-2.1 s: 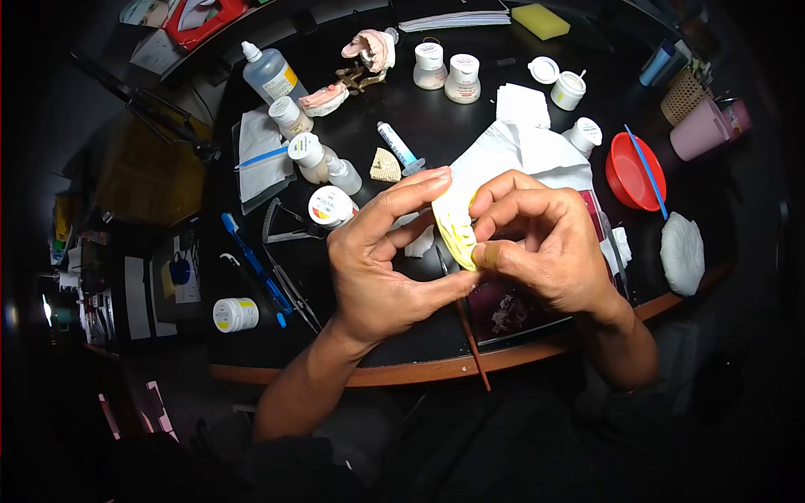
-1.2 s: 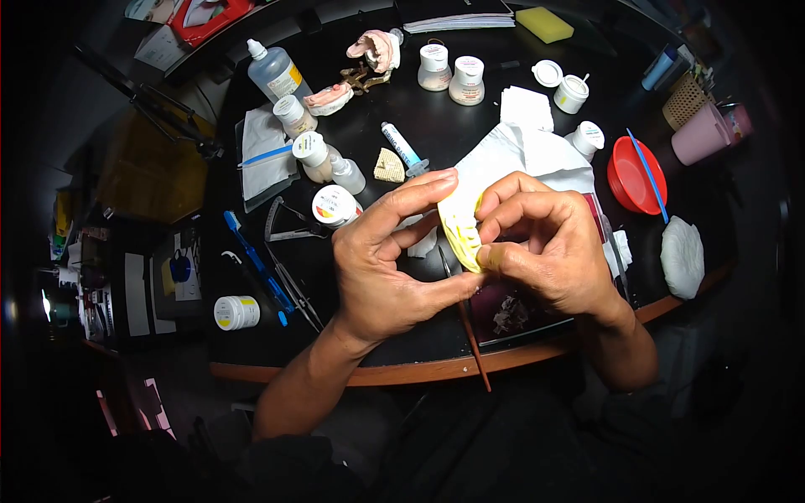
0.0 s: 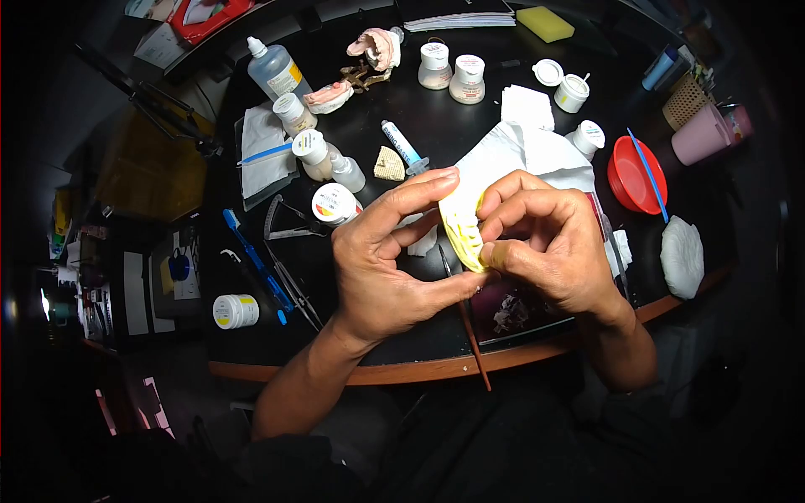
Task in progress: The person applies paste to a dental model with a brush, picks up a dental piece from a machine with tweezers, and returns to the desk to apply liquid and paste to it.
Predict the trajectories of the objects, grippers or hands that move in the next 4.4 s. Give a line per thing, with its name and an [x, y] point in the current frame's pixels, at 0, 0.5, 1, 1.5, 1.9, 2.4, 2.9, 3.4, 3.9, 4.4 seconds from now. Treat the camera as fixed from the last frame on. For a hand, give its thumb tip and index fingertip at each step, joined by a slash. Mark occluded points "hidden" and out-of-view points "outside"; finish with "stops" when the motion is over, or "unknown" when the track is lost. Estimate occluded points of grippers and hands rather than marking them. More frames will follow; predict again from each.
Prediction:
yellow dental model: [462, 230] [460, 229] [459, 228] [461, 229] [461, 230] [456, 223] [446, 216] [408, 188] [408, 192] [422, 208]
brush with orange-brown handle: [469, 329] [469, 329] [469, 329] [469, 329] [469, 329] [469, 329] [469, 329] [469, 329] [469, 329] [447, 292]
small white dental crown: hidden hidden hidden hidden hidden [483, 244] [503, 220] [504, 249] [493, 275] hidden
left hand: [473, 275]/[453, 177] [476, 275]/[450, 174] [482, 275]/[452, 178] [482, 275]/[454, 179] [480, 276]/[451, 177] [480, 282]/[446, 174] [474, 272]/[432, 168] [438, 239]/[384, 142] [438, 247]/[397, 142] [442, 267]/[421, 156]
right hand: [490, 250]/[482, 242] [488, 249]/[480, 238] [488, 251]/[480, 241] [489, 248]/[480, 241] [490, 246]/[483, 241] [488, 248]/[488, 238] [504, 228]/[506, 219] [513, 254]/[516, 239] [503, 288]/[498, 268] [452, 356]/[474, 342]

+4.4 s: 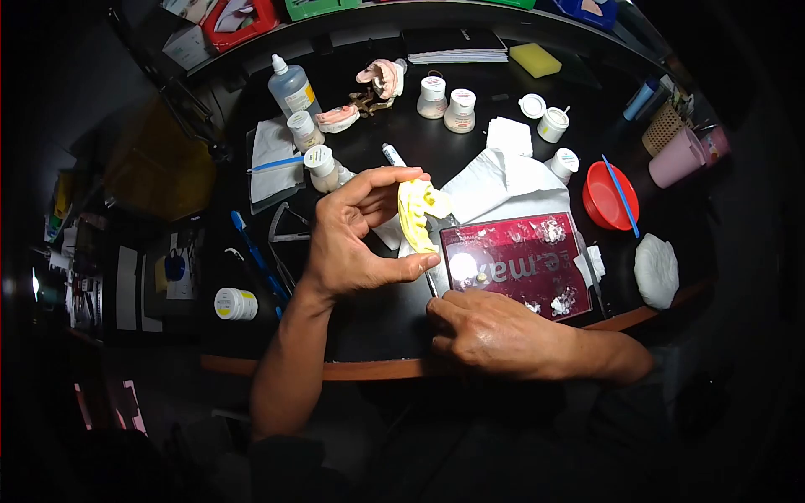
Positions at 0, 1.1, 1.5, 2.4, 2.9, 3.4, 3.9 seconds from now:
yellow dental model: [418, 214] [433, 217] [447, 225] stops
brush with orange-brown handle: [435, 294] [580, 310] [577, 260] [564, 251] [557, 242] [554, 244] [558, 236]
left hand: [433, 264]/[419, 172] [456, 251]/[428, 182] [464, 270]/[437, 196] [461, 266]/[446, 203] [467, 274]/[439, 205] [466, 274]/[437, 206] [466, 269]/[444, 210]
right hand: [439, 349]/[458, 339] [546, 308]/[574, 295] [541, 254]/[557, 243] [545, 246]/[546, 240] [549, 234]/[544, 232] [548, 235]/[545, 232] [554, 225]/[548, 227]

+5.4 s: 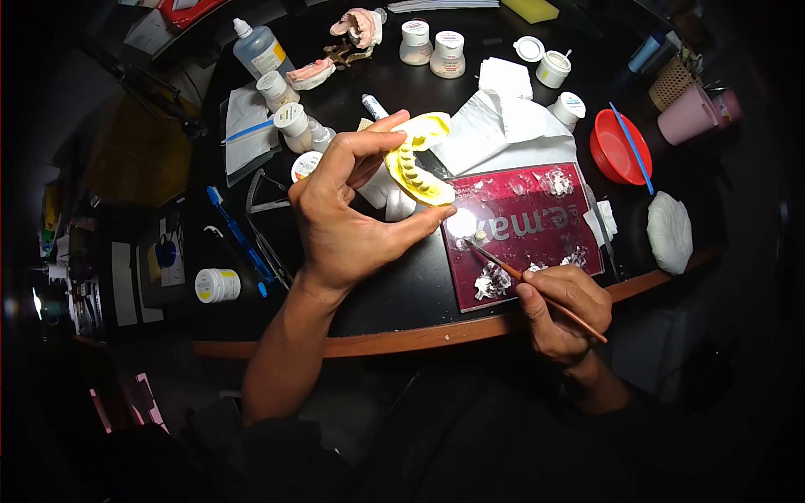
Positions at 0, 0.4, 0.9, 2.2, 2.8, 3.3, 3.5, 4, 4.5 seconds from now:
yellow dental model: [415, 160] [418, 161] [418, 163] [426, 177] [426, 175] [426, 176] [426, 176] [427, 171] [417, 166]
brush with orange-brown handle: [535, 287] [541, 298] [693, 194] [566, 237] [563, 238] [560, 239] [564, 238] [673, 178] [706, 264]
left hand: [443, 202]/[405, 137] [447, 205]/[406, 138] [446, 209]/[405, 138] [452, 233]/[424, 143] [448, 231]/[423, 143] unknown
right hand: [519, 285]/[528, 275] [541, 290]/[548, 282] [684, 186]/[687, 187] [542, 235]/[543, 220] [539, 240]/[540, 226] [535, 236]/[539, 224] [540, 233]/[542, 222] [656, 166]/[658, 166] [702, 253]/[701, 252]

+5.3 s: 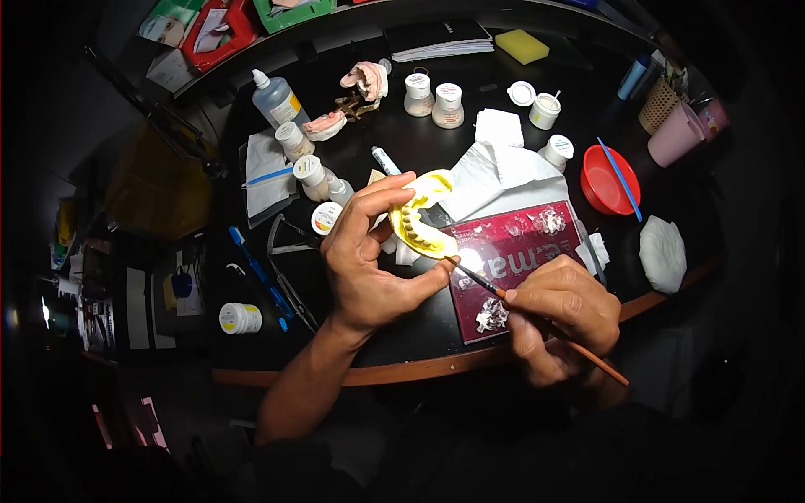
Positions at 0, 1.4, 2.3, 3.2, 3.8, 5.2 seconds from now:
yellow dental model: [420, 216] [427, 228] hidden [399, 206] [366, 192] [293, 181]
brush with orange-brown handle: [538, 322] [541, 280] [542, 282] [706, 248] [686, 274] [501, 257]
left hand: [448, 260]/[412, 190] [449, 274]/[432, 191] unknown
right hand: [516, 312]/[512, 293] [520, 278]/[518, 264] [520, 281]/[517, 269] [697, 238]/[700, 230] [675, 266]/[668, 241] [483, 281]/[481, 259]

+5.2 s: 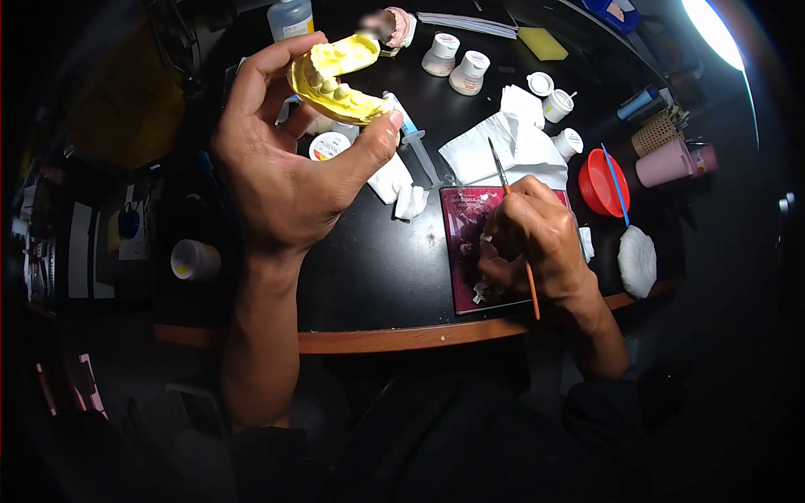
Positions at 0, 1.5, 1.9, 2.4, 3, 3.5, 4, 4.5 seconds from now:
yellow dental model: [336, 79] [392, 196] [393, 240] [417, 24] outside outside hidden hidden
brush with orange-brown handle: [518, 226] [677, 282] [669, 292] [651, 282] [653, 280] [651, 282] [661, 270] [625, 190]
left hand: [383, 120]/[332, 41] [413, 241]/[375, 158] [415, 273]/[375, 211] [436, 65]/[406, 5] outside outside outside [377, 491]/[383, 387]
right hand: [492, 249]/[500, 224] [675, 267]/[673, 260] [664, 279]/[664, 276] [655, 281]/[656, 264] [656, 279]/[658, 264] [654, 280]/[655, 265] [659, 262]/[665, 260] [625, 186]/[619, 179]

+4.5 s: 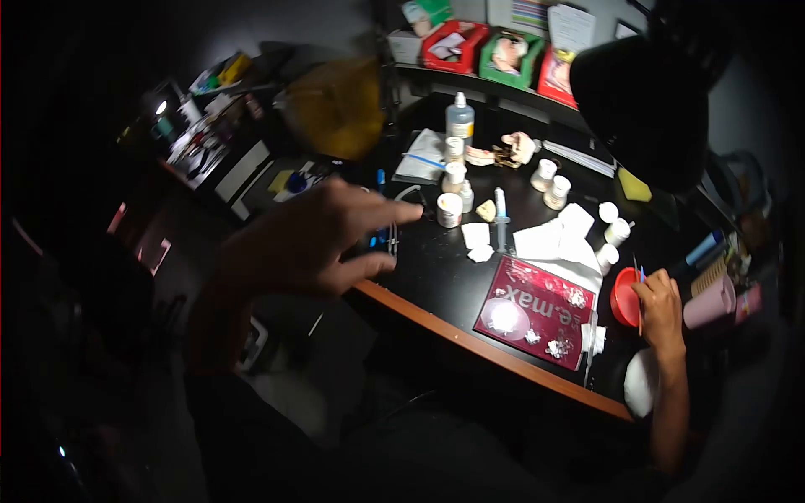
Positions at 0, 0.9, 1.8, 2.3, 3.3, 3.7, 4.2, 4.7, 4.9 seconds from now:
brush with orange-brown handle: [640, 299] [619, 297] hidden hidden hidden hidden hidden hidden hidden
left hand: [382, 270]/[417, 213] [312, 216]/[307, 232] [153, 285]/[157, 295] [186, 170]/[186, 177] [149, 147]/[151, 148] [141, 137]/[145, 136] [143, 141]/[147, 136] [135, 156]/[137, 156] [127, 169]/[129, 170]
right hand: [642, 296]/[637, 289] [602, 366]/[592, 350] [405, 235]/[415, 239] [421, 251]/[429, 253] [239, 125]/[244, 123] [155, 132]/[167, 120] [162, 136]/[162, 136] [139, 147]/[139, 147] [133, 157]/[134, 158]

